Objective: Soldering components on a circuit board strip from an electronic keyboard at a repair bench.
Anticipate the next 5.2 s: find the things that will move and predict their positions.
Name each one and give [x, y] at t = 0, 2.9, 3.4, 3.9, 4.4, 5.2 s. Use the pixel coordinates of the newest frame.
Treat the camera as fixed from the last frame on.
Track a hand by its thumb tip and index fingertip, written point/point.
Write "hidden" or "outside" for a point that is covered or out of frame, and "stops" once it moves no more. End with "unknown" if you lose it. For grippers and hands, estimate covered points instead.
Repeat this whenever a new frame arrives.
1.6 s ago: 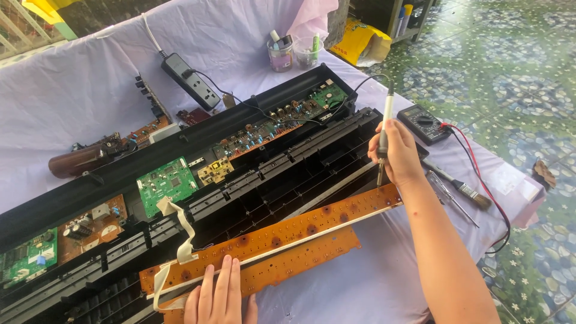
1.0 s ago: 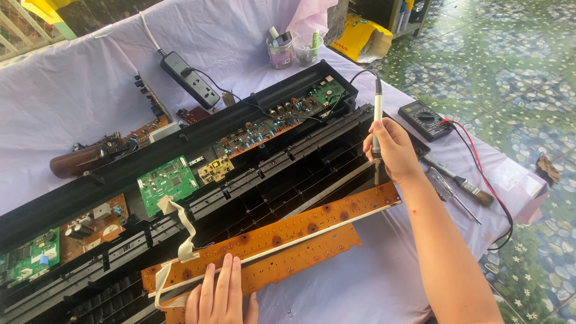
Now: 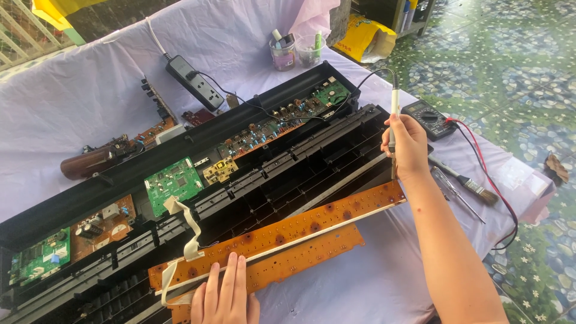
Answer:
white-handled soldering iron: [394, 117] [396, 169] [383, 165] stops
long green and orange circuit strip: [280, 233] hidden hidden hidden [289, 230] [294, 236]
olive and orange circuit strip: [273, 267] [273, 267] [273, 267] [273, 267] [267, 267] [273, 280]
right hand: [393, 114]/[386, 126] [393, 170]/[396, 177] [391, 169]/[401, 180] [389, 167]/[401, 155] [366, 205]/[361, 191] [375, 208]/[349, 197]

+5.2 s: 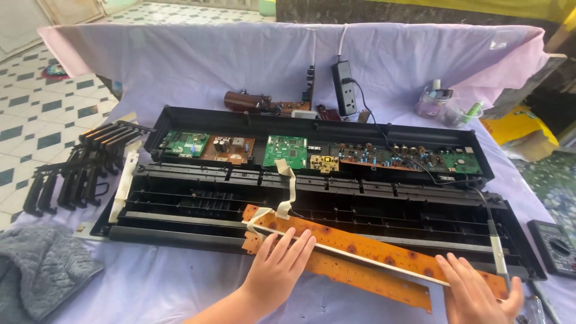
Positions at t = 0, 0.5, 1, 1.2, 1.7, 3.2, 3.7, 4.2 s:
long green and orange circuit strip: [371, 251] [369, 232] [341, 210] [309, 202] [300, 191] [379, 226] hidden hidden
olive and orange circuit strip: [335, 269] [327, 275] [86, 211] [32, 237] [0, 230] [140, 176] [150, 169] [140, 166]
left hand: [295, 258]/[312, 240] [286, 247]/[292, 241] [191, 213]/[197, 204] [135, 217]/[149, 201] [109, 216]/[130, 205] [165, 195]/[184, 179] [169, 189]/[191, 179] [166, 189]/[181, 176]
right hand: [457, 283]/[439, 256] [458, 257]/[456, 246] [419, 236]/[438, 238] [400, 219]/[430, 224] [363, 194]/[387, 199] [542, 176]/[533, 183] unknown

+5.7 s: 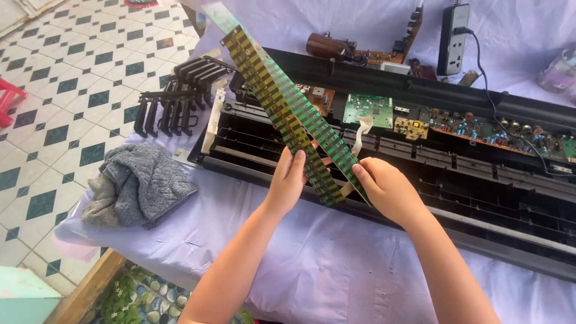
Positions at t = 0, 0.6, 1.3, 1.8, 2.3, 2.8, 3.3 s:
long green and orange circuit strip: [301, 110] [306, 152] [304, 189] [300, 194] [305, 197] [325, 200] [325, 200]
olive and orange circuit strip: [284, 119] [327, 162] [343, 228] [337, 242] [350, 231] [390, 268] [390, 268]
left hand: [296, 158]/[304, 151] [337, 188]/[342, 182] [345, 222]/[351, 229] [337, 231]/[367, 241] [341, 222]/[364, 229] [392, 259]/[402, 256] [420, 319]/[416, 302]
right hand: [357, 165]/[354, 173] [397, 169]/[401, 173] [385, 179]/[400, 185] [387, 178]/[393, 179] [397, 167]/[407, 175] [463, 147]/[464, 154] [350, 209]/[370, 216]

